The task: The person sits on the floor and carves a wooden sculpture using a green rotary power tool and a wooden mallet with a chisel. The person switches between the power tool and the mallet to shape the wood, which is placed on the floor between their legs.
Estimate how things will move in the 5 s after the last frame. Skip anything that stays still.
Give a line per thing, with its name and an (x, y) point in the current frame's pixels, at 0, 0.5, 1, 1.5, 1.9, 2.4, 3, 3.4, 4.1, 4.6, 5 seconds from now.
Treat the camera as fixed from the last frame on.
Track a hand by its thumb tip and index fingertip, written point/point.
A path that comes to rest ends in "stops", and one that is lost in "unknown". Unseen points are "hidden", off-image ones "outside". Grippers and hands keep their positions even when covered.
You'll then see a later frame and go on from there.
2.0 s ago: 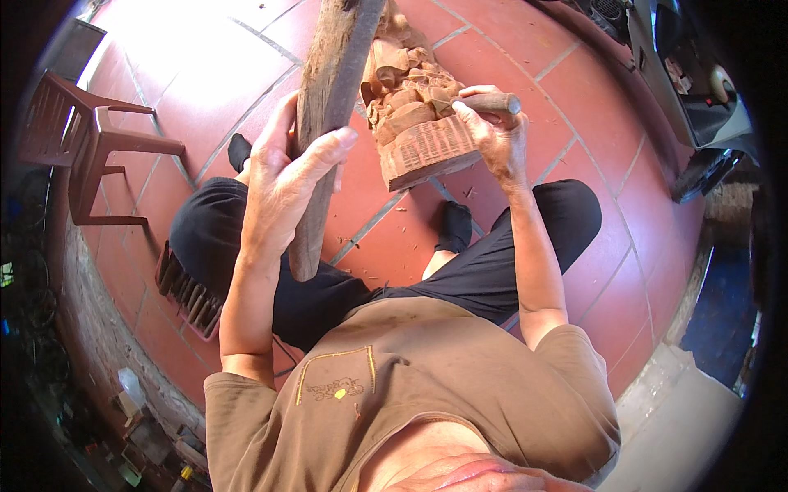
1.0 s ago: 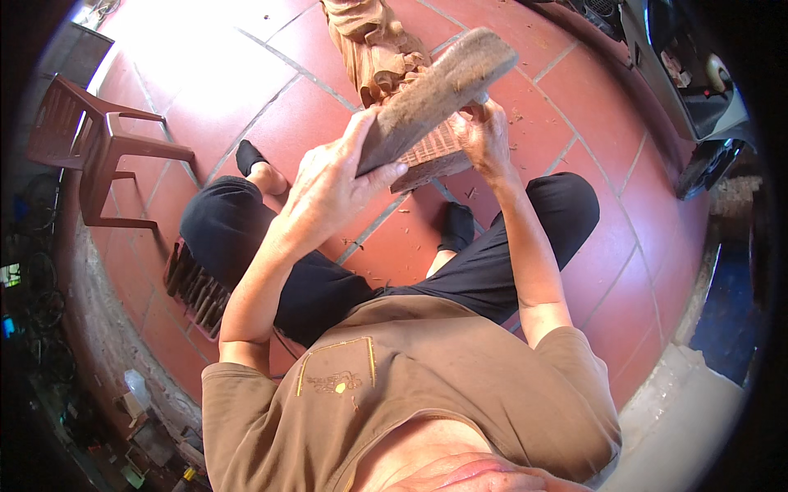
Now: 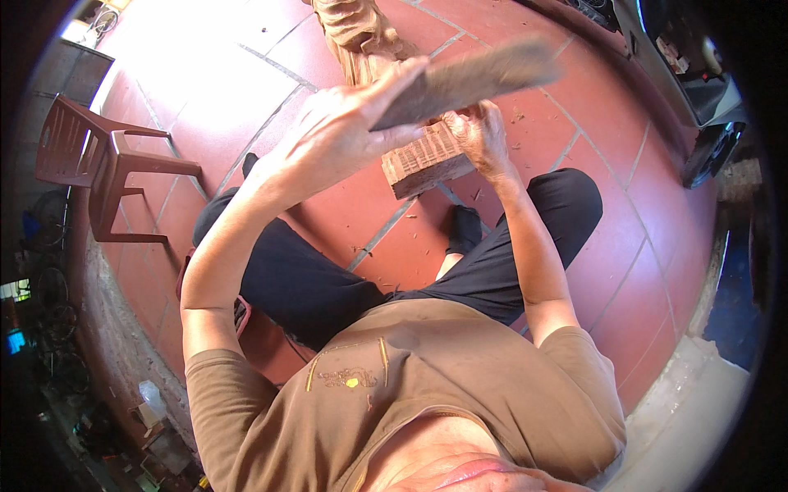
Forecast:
long wooden mallet: (409, 103) (377, 69) (396, 109) (418, 131) (420, 119) (425, 131) (430, 133) (427, 132) (431, 134) stops
wood-handled chisel: (463, 98) (458, 95) (459, 98) (471, 96) (469, 94) (473, 93) (476, 93) (473, 92) (479, 93) (483, 97) (486, 100)
left hand: (425, 139)/(412, 64) (403, 104)/(380, 41) (429, 89)/(420, 93) (453, 101)/(444, 114) (456, 101)/(447, 112) (457, 116)/(442, 126) (464, 130)/(441, 121) (463, 130)/(440, 122) (465, 133)/(448, 128) stops
right hand: (440, 109)/(447, 98) (440, 104)/(444, 93) (445, 105)/(447, 95) (458, 108)/(456, 98) (456, 106)/(456, 95) (455, 109)/(458, 102) (455, 105)/(457, 97) (452, 105)/(454, 100) (459, 107)/(459, 102) stops

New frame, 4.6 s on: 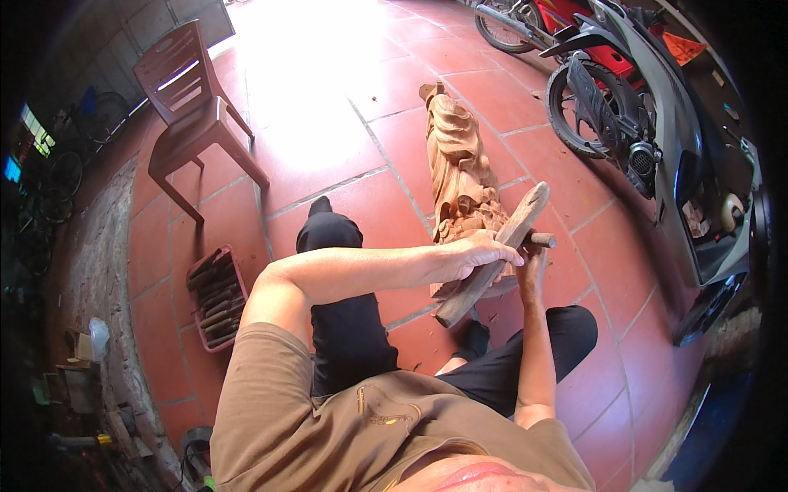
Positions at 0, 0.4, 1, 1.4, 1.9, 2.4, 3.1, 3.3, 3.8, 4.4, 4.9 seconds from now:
long wooden mallet: (495, 256) (495, 256) (489, 237) (470, 216) (476, 221) (498, 217) (521, 232) (525, 238) (525, 236) (508, 245) (507, 245)
left hand: (523, 261)/(510, 255) (522, 264)/(507, 254) (519, 239)/(509, 237) (512, 210)/(500, 207) (517, 220)/(505, 217) (523, 232)/(515, 217) (515, 263)/(526, 209) (517, 268)/(541, 208) (508, 261)/(545, 204) (494, 264)/(530, 219) (495, 265)/(528, 220)

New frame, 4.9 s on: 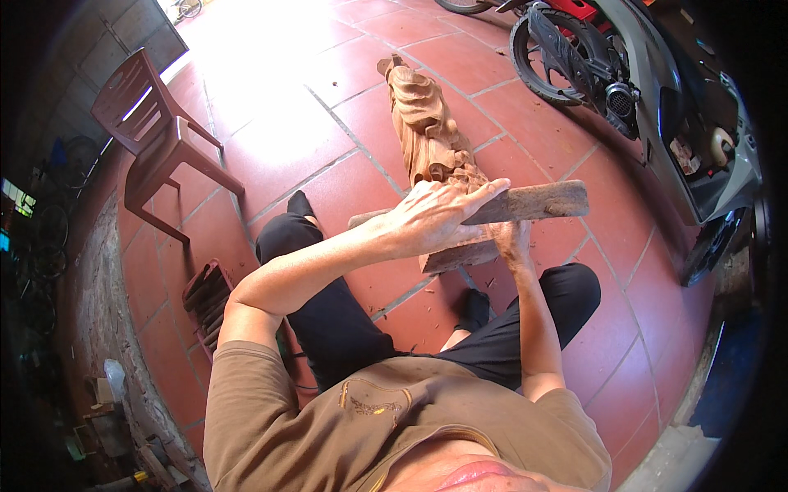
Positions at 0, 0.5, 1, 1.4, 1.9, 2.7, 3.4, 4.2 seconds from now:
long wooden mallet: (483, 208) (468, 169) (456, 152) (458, 158) (473, 201) (453, 167) (413, 161) (432, 150)
wood-handled chisel: hidden (509, 195) (516, 192) (508, 194) (520, 194) (539, 194) (501, 170) (492, 174)
left hand: (473, 231)/(500, 177) (474, 203)/(477, 144) (473, 186)/(465, 125) (475, 190)/(471, 128) (473, 227)/(496, 170) (460, 196)/(463, 139) (458, 147)/(436, 114) (465, 162)/(447, 111)
right hand: (489, 214)/(496, 196) (497, 195)/(497, 193) (502, 193)/(502, 191) (493, 196)/(495, 193) (488, 211)/(494, 199) (539, 186)/(536, 183) (494, 177)/(493, 166) (484, 187)/(483, 171)

